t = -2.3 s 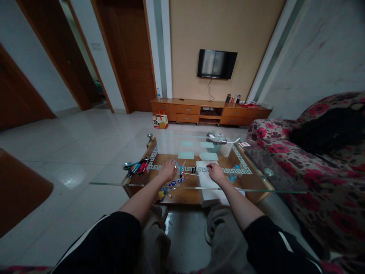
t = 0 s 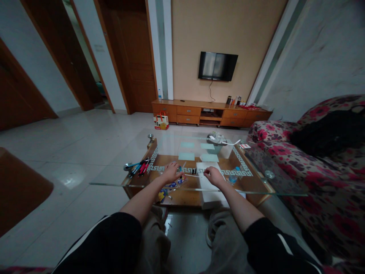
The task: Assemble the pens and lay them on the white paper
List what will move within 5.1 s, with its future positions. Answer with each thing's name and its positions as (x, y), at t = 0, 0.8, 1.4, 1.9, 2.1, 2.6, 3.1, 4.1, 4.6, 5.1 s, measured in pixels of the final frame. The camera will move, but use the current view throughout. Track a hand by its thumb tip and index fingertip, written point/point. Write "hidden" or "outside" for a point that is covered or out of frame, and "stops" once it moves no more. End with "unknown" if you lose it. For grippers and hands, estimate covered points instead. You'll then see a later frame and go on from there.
pen barrel with blue grip: (183, 167) (185, 164) (192, 169) (192, 170) (192, 170) (192, 169) (187, 165) (186, 164) (187, 166) (188, 167)
left hand: (182, 173)/(181, 168) (186, 168)/(185, 162) (191, 172)/(191, 173) (193, 174)/(192, 173) (193, 174)/(192, 173) (193, 173)/(192, 172) (190, 167)/(188, 169) (188, 166)/(188, 167) (189, 169)/(188, 170) (189, 170)/(189, 170)
right hand: (205, 174)/(205, 174) (206, 165)/(202, 162) (199, 164)/(197, 163) (199, 166)/(196, 165) (199, 166)/(196, 165) (199, 166)/(195, 165) (202, 172)/(202, 172) (201, 177)/(201, 177) (201, 173)/(200, 174) (200, 170)/(199, 169)

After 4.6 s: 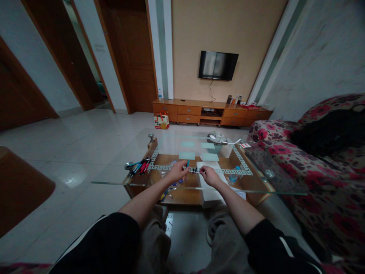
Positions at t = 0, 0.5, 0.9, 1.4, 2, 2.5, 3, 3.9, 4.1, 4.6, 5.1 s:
white pen refill: (194, 172) (194, 169) (195, 167) (197, 165) (201, 164) (198, 167) (196, 166) (197, 167) (196, 167) (194, 168) hidden
right hand: (201, 172)/(200, 173) (200, 168)/(200, 168) (201, 166)/(201, 164) (201, 163)/(200, 165) (208, 159)/(207, 161) (201, 163)/(200, 167) (200, 165)/(200, 169) (199, 165)/(198, 169) (198, 166)/(198, 169) stops

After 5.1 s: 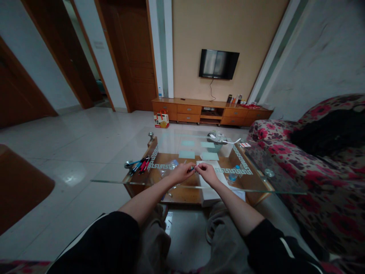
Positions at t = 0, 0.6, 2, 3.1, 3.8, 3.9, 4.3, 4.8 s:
left hand: (194, 171)/(196, 168) (193, 168)/(192, 169) (189, 168)/(188, 170) (190, 171)/(189, 172) (190, 172)/(190, 173) (190, 172)/(190, 173) (191, 172)/(191, 172) (191, 173)/(194, 167)
right hand: (196, 167)/(197, 171) (200, 163)/(198, 167) (196, 175)/(192, 175) (199, 164)/(199, 163) (199, 163)/(199, 163) (198, 164)/(199, 164) (196, 166)/(197, 165) (195, 168)/(196, 165)

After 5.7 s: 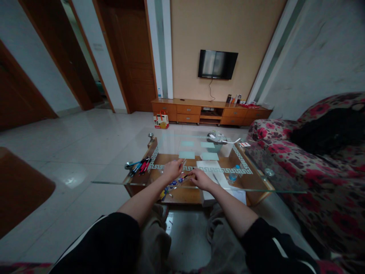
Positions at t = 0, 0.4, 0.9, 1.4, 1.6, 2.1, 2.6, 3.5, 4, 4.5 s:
black pen section: (189, 176) (187, 175) (186, 177) (187, 177) (187, 177) (189, 179) (190, 170) (193, 165) (197, 162) (197, 163)
right hand: (191, 179)/(188, 176) (193, 181)/(185, 178) (192, 182)/(185, 179) (190, 183)/(186, 182) (191, 183)/(187, 183) (192, 183)/(188, 181) (193, 173)/(187, 169) (194, 167)/(192, 166) (199, 164)/(195, 162) (198, 164)/(194, 162)

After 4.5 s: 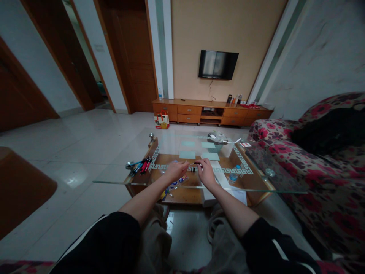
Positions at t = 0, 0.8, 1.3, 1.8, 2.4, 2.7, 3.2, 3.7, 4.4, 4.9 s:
black pen section: (197, 163) (197, 164) (195, 165) (193, 166) stops

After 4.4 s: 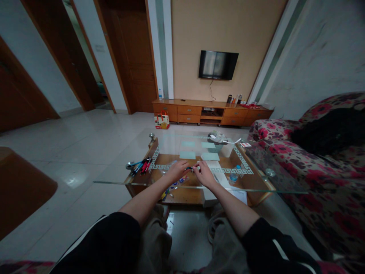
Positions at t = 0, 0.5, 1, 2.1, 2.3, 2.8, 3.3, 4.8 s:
black pen section: (192, 167) (191, 168) (192, 168) (192, 168) (192, 167) (191, 161) (187, 163) (193, 168)
left hand: (190, 170)/(189, 169) (190, 170)/(189, 169) (190, 171)/(190, 170) (191, 171)/(190, 169) (191, 169)/(191, 168) (189, 166)/(188, 166) (185, 168)/(182, 169) (189, 173)/(187, 173)
right hand: (194, 167)/(195, 168) (194, 168)/(194, 168) (194, 167)/(194, 169) (194, 167)/(194, 167) (195, 166)/(195, 165) (200, 164)/(199, 165) (197, 173)/(192, 169) (202, 163)/(201, 162)

